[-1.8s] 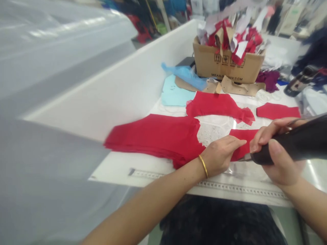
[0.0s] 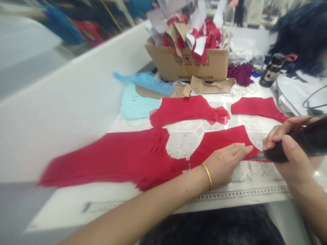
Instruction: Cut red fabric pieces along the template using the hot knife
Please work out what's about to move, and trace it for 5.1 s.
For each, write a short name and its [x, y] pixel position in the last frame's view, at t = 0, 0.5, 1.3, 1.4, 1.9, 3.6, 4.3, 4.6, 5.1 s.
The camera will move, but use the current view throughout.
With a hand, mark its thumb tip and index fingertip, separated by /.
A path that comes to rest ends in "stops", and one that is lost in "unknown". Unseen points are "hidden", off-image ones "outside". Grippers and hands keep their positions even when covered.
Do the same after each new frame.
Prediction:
black hot knife: [302, 141] [310, 140] [318, 142] [325, 144] outside hidden hidden outside outside
red fabric piece: [224, 143] [224, 143] [224, 142] [225, 142] [224, 142] [172, 121] [140, 149] [130, 153] hidden
left hand: [232, 165]/[252, 151] [232, 160]/[252, 148] [231, 161]/[255, 149] [228, 158]/[252, 146] [228, 155]/[249, 144] [113, 106]/[121, 97] [108, 153]/[113, 151] [108, 148]/[120, 139] [216, 132]/[221, 130]
right hand: [280, 137]/[291, 123] [281, 135]/[291, 127] [289, 136]/[301, 126] [299, 137]/[312, 126] [314, 137]/[326, 127] [219, 134]/[227, 133] [217, 142]/[220, 140] [246, 127]/[244, 118] [266, 121]/[263, 112]

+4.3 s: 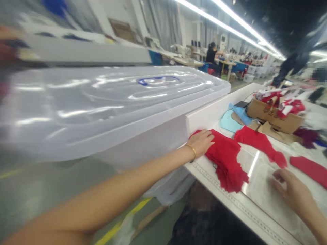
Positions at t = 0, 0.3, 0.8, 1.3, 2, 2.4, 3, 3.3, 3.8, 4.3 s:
red fabric piece: [310, 169] [310, 169] [310, 169] [310, 172] [326, 177] [323, 194] [294, 209] [287, 200] [283, 198] [284, 199]
left hand: [211, 141]/[211, 141] [217, 139]/[217, 137] [270, 169]/[274, 170] [284, 164]/[283, 159] [294, 163]/[289, 166] [314, 170]/[292, 170] [270, 190]/[282, 190] [261, 182]/[275, 180] [271, 168]/[274, 169] [278, 163]/[277, 166]
right hand: [272, 178]/[273, 178] [300, 184]/[299, 174] [325, 193]/[322, 182] [319, 191]/[317, 181] [315, 193]/[308, 184] outside/[322, 191] [316, 203]/[308, 191] [324, 197]/[319, 189] [322, 195]/[321, 191] [311, 192]/[307, 187]

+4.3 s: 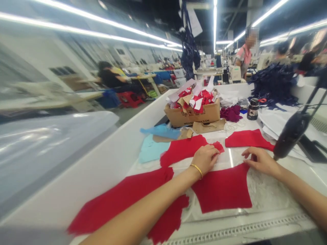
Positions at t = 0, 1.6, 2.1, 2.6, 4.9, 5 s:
black hot knife: [292, 133] [292, 133] [292, 133] [292, 133] [270, 135] [275, 131]
red fabric piece: [225, 189] [225, 189] [225, 189] [227, 188] [211, 181] [211, 181]
sheer red fabric piece: [188, 148] [220, 212] [223, 194] [227, 190] [211, 181] [211, 181]
right hand: [245, 160]/[242, 157] [261, 172]/[264, 180] [256, 164]/[258, 168] [260, 154]/[258, 155] [255, 136]/[259, 135] [258, 135]/[264, 134]

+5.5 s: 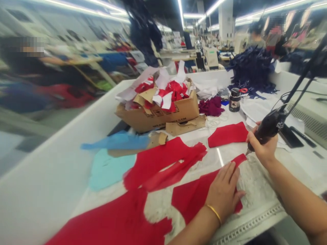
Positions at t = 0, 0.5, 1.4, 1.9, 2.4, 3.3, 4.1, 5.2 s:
black hot knife: [269, 127] [268, 127] [266, 156] [267, 176] [249, 187] [209, 212] [194, 222] [225, 219]
left hand: [244, 191]/[239, 169] [242, 189]/[238, 169] [238, 227]/[231, 193] [245, 234]/[234, 193] [228, 223]/[228, 194] [172, 243]/[191, 219] [177, 243]/[194, 221] [173, 239]/[191, 215]
right hand: [248, 132]/[255, 128] [247, 132]/[254, 129] [238, 172]/[242, 156] [234, 197]/[239, 178] unknown

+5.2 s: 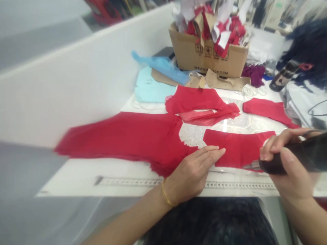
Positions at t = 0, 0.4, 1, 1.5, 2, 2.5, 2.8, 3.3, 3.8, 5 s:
black hot knife: [301, 155] [311, 157] [291, 112] [278, 115] [279, 109] [250, 85] [242, 87] [239, 100] [245, 113] [259, 113]
left hand: [205, 162]/[229, 150] [205, 162]/[227, 153] [212, 176]/[230, 168] [213, 140]/[212, 142] [212, 145]/[217, 139] [216, 160]/[219, 151] [216, 160]/[219, 151] [214, 159]/[218, 152] [210, 176]/[219, 165] [215, 172]/[221, 166]
right hand: [279, 148]/[292, 136] [293, 151]/[308, 144] [257, 112]/[269, 102] [250, 114]/[262, 104] [248, 109]/[259, 100] [214, 94]/[223, 93] [210, 94]/[222, 85] [204, 107]/[215, 94] [216, 118]/[225, 102] [233, 111]/[247, 99]

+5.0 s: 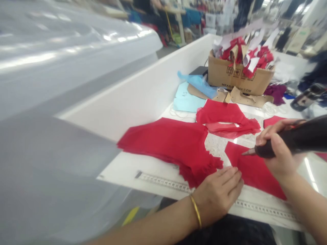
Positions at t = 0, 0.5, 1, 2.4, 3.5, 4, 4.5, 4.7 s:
black hot knife: [296, 138] [295, 120] [309, 128] outside outside outside outside outside
left hand: [237, 187]/[242, 182] [243, 169]/[243, 159] [244, 171]/[245, 163] [278, 179]/[280, 173] [277, 177]/[281, 172] [251, 145]/[249, 145] [237, 154]/[236, 155] [235, 157]/[232, 159]
right hand: [269, 133]/[282, 123] [262, 119]/[272, 115] [280, 125]/[291, 119] [319, 133]/outside outside outside unknown

